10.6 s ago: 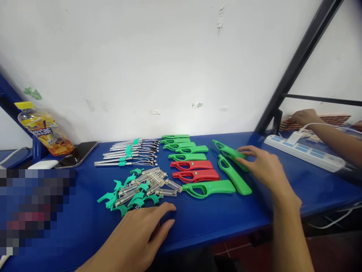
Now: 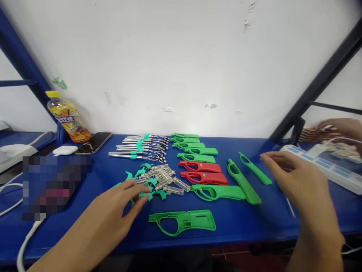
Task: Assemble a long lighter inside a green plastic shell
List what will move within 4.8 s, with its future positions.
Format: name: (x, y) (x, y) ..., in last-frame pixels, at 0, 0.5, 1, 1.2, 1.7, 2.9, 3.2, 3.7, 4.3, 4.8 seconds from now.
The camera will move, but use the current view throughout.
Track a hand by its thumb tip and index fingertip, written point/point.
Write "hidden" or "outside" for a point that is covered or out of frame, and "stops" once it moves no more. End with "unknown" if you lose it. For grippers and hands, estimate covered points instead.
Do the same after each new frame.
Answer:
metal nozzle tube with teal collar and wires: (137, 157) (139, 157) (135, 170) (154, 208) (154, 217) (148, 220) (150, 221) (151, 220) (150, 222) (149, 222)
left hand: (148, 193)/(150, 191) (135, 161)/(135, 153) (129, 175)/(128, 171) (131, 225)/(141, 206) (138, 224)/(149, 219) (140, 225)/(143, 224) (143, 225)/(156, 219) (144, 220)/(155, 217) (139, 223)/(157, 217) (141, 222)/(156, 214)

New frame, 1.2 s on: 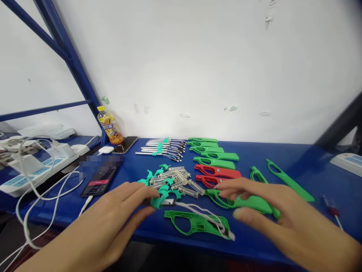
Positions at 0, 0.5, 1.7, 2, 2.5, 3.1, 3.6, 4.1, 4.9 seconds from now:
metal nozzle tube with teal collar and wires: (167, 202) (168, 212) (163, 214) (164, 215) (165, 215) (164, 216) stops
left hand: (148, 213)/(157, 199) (154, 215)/(163, 213) (156, 217)/(158, 217) (158, 218)/(169, 215) (159, 214)/(169, 213) (155, 215)/(171, 214) (157, 215)/(170, 211) (160, 222)/(163, 223) (161, 218)/(165, 217)
right hand: (226, 207)/(218, 193) (183, 218)/(173, 206) (174, 213)/(172, 216) (176, 215)/(173, 216) (175, 212)/(172, 215) (178, 215)/(169, 215) (176, 216)/(169, 216) (175, 216)/(169, 217) (179, 219)/(168, 210)

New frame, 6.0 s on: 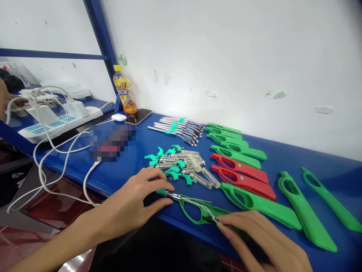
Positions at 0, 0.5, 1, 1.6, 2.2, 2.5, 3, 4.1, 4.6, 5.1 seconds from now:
metal nozzle tube with teal collar and wires: (172, 196) (173, 189) (171, 194) (171, 194) (170, 185) (170, 185) (170, 185) (169, 185) (170, 185) (168, 183)
teal plastic trigger: hidden hidden hidden (163, 163) (202, 209) (202, 209) (203, 209) (201, 212) (202, 212) (201, 208)
left hand: (168, 195)/(176, 191) (168, 170)/(169, 172) (170, 172)/(171, 174) (172, 165)/(170, 168) (190, 200)/(200, 203) (193, 203)/(199, 207) (194, 200)/(200, 203) (190, 201)/(194, 209) (191, 201)/(196, 209) (185, 195)/(197, 199)
right hand: (224, 227)/(217, 221) (224, 225)/(216, 219) (223, 227)/(216, 220) (225, 222)/(217, 218) (225, 218)/(218, 216) (224, 219)/(218, 218) (225, 220)/(220, 220) (222, 221)/(215, 221) (224, 224)/(215, 227) (219, 224)/(215, 225)

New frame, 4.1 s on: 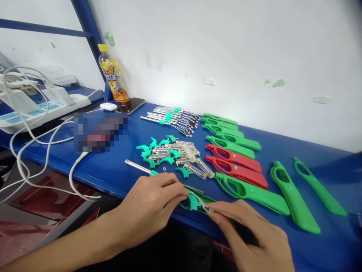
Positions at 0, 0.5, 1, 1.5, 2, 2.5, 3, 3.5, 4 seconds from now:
left hand: (183, 192)/(187, 200) (184, 191)/(189, 200) (178, 185)/(190, 189) (178, 185)/(190, 188) (180, 184)/(190, 187) (189, 197)/(190, 193) (189, 198)/(191, 191) stops
right hand: (215, 211)/(207, 211) (216, 213)/(207, 216) (212, 213)/(208, 214) (213, 211)/(208, 211) (212, 210)/(206, 210) (211, 211)/(203, 209) (206, 209)/(204, 216) (207, 207)/(205, 212) (205, 204)/(202, 205)

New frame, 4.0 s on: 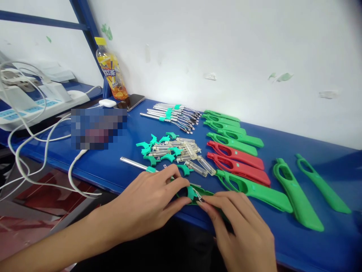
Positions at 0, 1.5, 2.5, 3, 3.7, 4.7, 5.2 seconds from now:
metal nozzle tube with teal collar and wires: (159, 172) (157, 174) (158, 174) (157, 174) (163, 175) (166, 177) (166, 178)
left hand: (188, 197)/(189, 188) (189, 196)/(188, 188) (188, 193)/(185, 192) (190, 193)/(185, 192) (162, 174)/(167, 177) (159, 174)/(169, 180) (159, 175)/(174, 182)
right hand: (206, 202)/(203, 203) (205, 201)/(202, 200) (205, 203)/(199, 197) (206, 202)/(202, 200) (203, 205)/(205, 213) stops

